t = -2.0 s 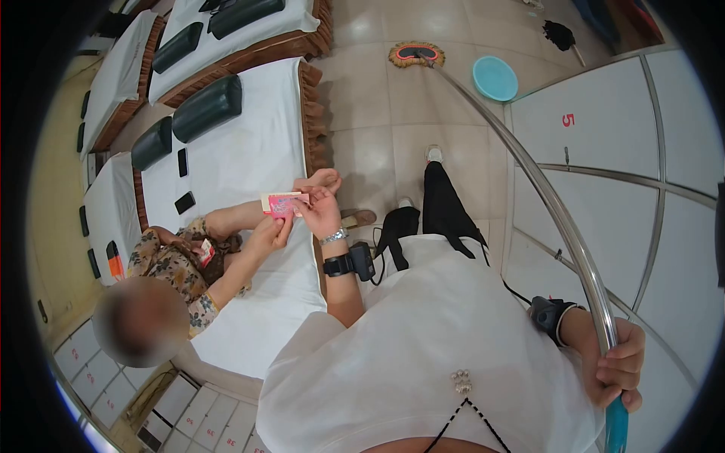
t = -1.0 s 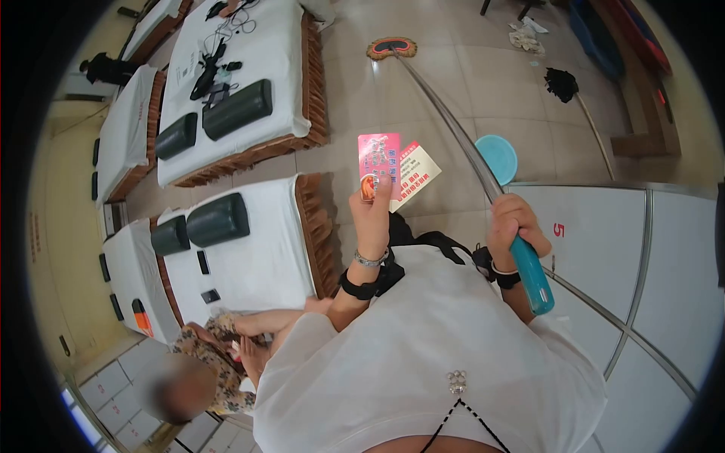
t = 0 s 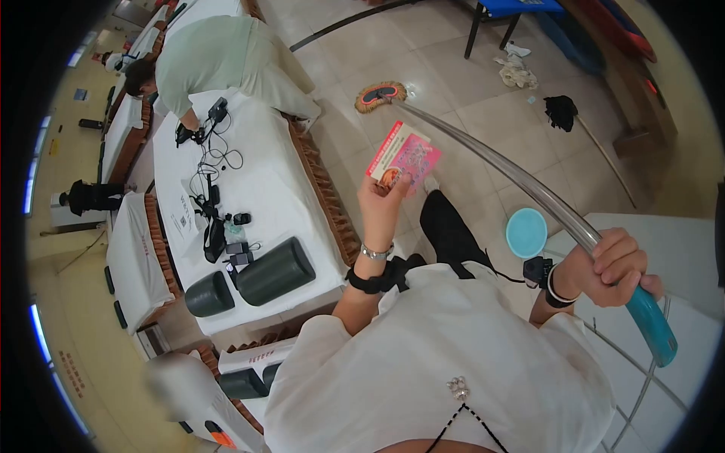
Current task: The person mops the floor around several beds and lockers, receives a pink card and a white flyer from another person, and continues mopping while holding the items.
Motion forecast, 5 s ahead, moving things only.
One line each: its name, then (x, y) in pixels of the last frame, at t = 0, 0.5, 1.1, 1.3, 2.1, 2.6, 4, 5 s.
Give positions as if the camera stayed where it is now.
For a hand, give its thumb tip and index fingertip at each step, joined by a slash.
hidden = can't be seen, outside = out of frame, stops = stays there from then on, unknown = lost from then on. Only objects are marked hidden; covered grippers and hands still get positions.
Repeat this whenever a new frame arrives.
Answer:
orange mop with metal pole and teal grip: (481, 151) (430, 8) outside outside outside outside outside outside
pink card and white flyer: (406, 160) (393, 17) outside outside outside outside outside outside
left hand: (407, 175)/(400, 165) (386, 21)/(392, 31) outside outside outside outside outside outside
right hand: (639, 269)/(647, 274) (481, 30)/(497, 28) outside outside outside outside outside outside

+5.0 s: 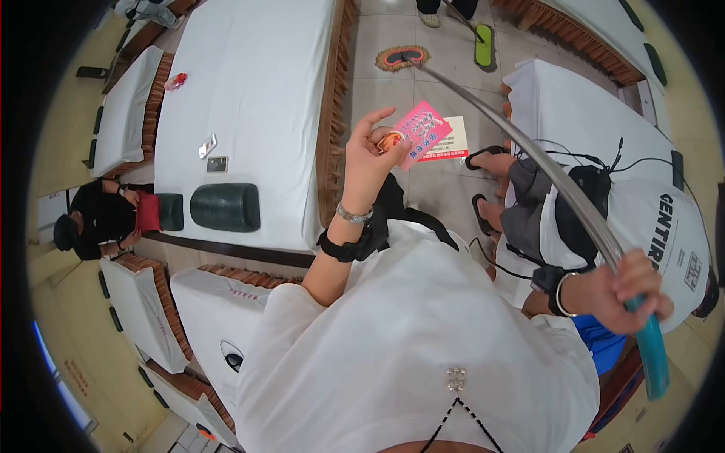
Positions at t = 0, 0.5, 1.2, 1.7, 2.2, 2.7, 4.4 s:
orange mop with metal pole and teal grip: (515, 135) (403, 22) outside outside outside outside outside
pink card and white flyer: (427, 136) (335, 57) (303, 44) (304, 28) outside outside outside
left hand: (408, 142)/(393, 112) (326, 61)/(322, 53) (290, 43)/(290, 41) (295, 27)/(293, 26) outside outside outside
right hand: (650, 303)/(646, 297) (671, 199)/(666, 154) outside outside unknown

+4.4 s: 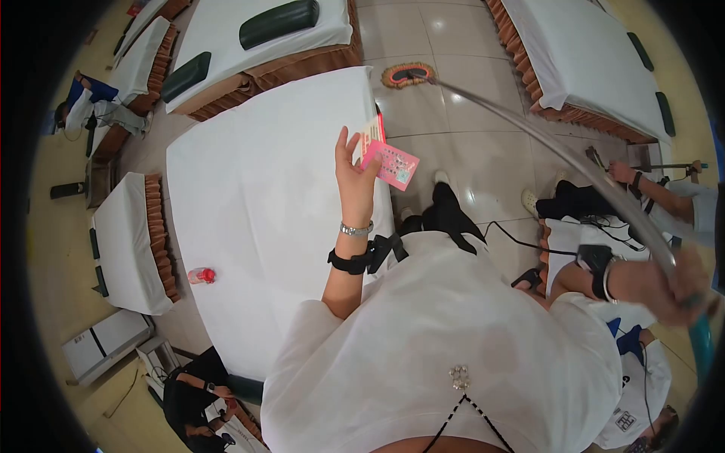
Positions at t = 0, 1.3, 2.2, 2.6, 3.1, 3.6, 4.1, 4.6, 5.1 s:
orange mop with metal pole and teal grip: (532, 130) outside (512, 43) outside outside outside outside outside outside
pink card and white flyer: (386, 155) (397, 1) (388, 59) (374, 43) outside outside outside outside outside
left hand: (379, 157)/(351, 129) outside (375, 55)/(367, 49) (363, 41)/(358, 40) outside outside outside outside outside
right hand: (698, 311)/(681, 302) outside (712, 168)/(703, 174) (621, 5)/(615, 7) outside outside outside outside unknown

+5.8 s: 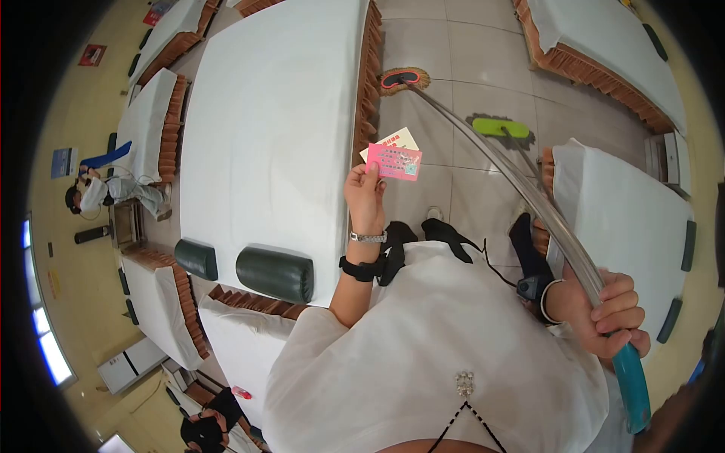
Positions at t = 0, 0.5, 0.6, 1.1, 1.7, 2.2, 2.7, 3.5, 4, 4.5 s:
orange mop with metal pole and teal grip: (498, 162) (497, 105) (491, 102) (445, 70) outside outside outside outside outside outside
pink card and white flyer: (393, 156) (460, 98) (469, 78) (443, 75) (374, 49) (353, 11) outside outside outside outside
left hand: (373, 164)/(374, 167) (442, 95)/(451, 94) (448, 74)/(457, 73) (427, 71)/(435, 72) (358, 53)/(361, 54) (333, 16)/(338, 18) outside outside outside outside
right hand: (629, 340)/(632, 337) (689, 330)/(694, 310) unknown

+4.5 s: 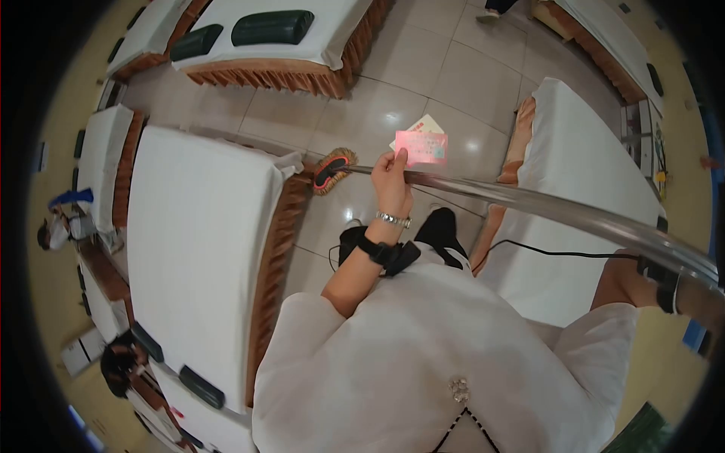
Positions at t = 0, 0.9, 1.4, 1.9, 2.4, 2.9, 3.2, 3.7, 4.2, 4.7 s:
orange mop with metal pole and teal grip: (470, 190) (493, 127) (338, 47) (251, 31) (217, 1) outside outside (132, 36) (117, 43) (112, 40)
pink card and white flyer: (420, 142) (415, 96) (338, 60) (275, 46) (238, 27) (220, 12) (195, 1) (158, 48) (143, 51) (129, 58)
left hand: (411, 149)/(412, 152) (404, 108)/(406, 113) (328, 73)/(330, 76) (268, 58)/(270, 61) (234, 36)/(237, 38) (217, 18)/(219, 20) (190, 10)/(193, 11) (155, 57)/(157, 56) (140, 58)/(142, 58) (127, 63)/(129, 63)

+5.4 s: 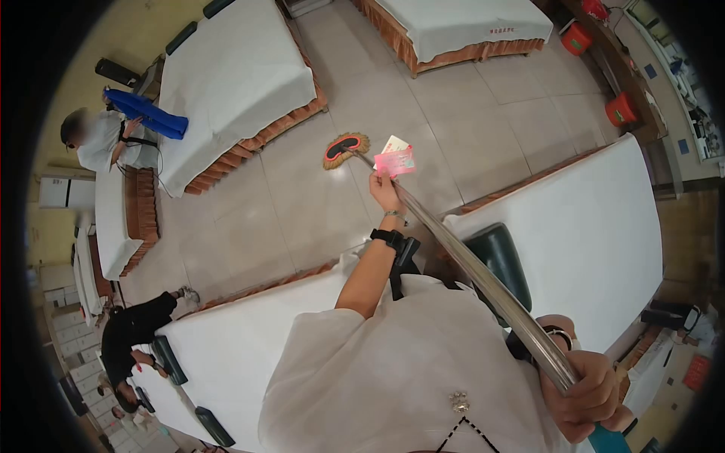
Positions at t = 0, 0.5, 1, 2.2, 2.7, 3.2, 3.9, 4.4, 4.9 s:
orange mop with metal pole and teal grip: (428, 222) (372, 103) (384, 9) outside outside outside outside outside outside
pink card and white flyer: (394, 159) (379, 97) (379, 33) outside outside outside outside outside outside
left hand: (383, 167)/(386, 171) (369, 103)/(371, 108) (369, 36)/(370, 40) outside outside outside outside outside outside
right hand: (583, 434)/(597, 422) (541, 212)/(557, 218) outside outside outside outside outside outside outside

